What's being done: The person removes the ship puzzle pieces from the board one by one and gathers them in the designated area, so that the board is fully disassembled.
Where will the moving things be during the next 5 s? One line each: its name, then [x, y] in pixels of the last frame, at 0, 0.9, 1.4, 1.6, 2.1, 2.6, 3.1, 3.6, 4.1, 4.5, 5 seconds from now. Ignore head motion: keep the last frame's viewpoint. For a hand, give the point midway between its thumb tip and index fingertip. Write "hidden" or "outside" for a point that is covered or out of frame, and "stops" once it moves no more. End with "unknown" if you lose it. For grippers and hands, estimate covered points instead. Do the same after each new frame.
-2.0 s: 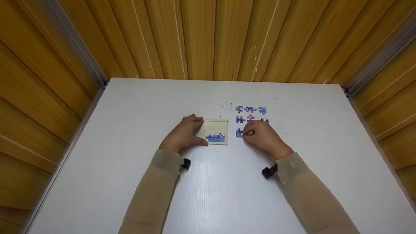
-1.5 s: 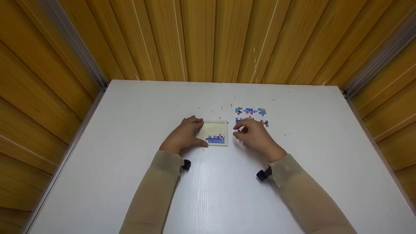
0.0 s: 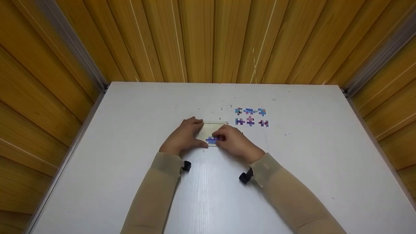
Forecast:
blue-purple wide edge puzzle piece: [212, 140] [212, 140] [212, 140] [212, 140] [212, 140] [212, 139] [215, 138] [227, 135] [239, 134] [246, 131] [251, 133]
right hand: [217, 141] [217, 142] [217, 142] [217, 142] [217, 143] [217, 142] [222, 142] [234, 140] [246, 139] [253, 137] [258, 138]

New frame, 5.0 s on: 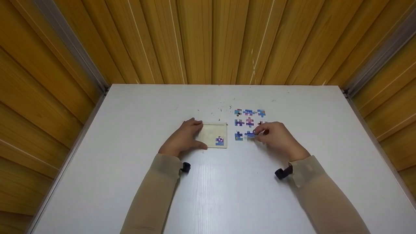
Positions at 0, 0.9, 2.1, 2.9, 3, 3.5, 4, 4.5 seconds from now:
right hand: [258, 139] [259, 142] [249, 136] [226, 129] [224, 131] [223, 135] [222, 142] [222, 144]

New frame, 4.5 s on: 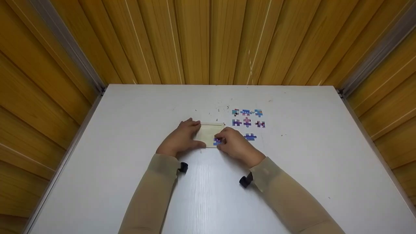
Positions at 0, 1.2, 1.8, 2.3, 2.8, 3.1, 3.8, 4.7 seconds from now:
blue corner puzzle piece with red-white detail: [217, 141] [217, 142] [217, 142] [217, 142] [219, 143] [224, 141] [251, 134] [261, 134]
right hand: [220, 144] [219, 144] [219, 144] [219, 144] [221, 145] [225, 143] [253, 136] [262, 135]

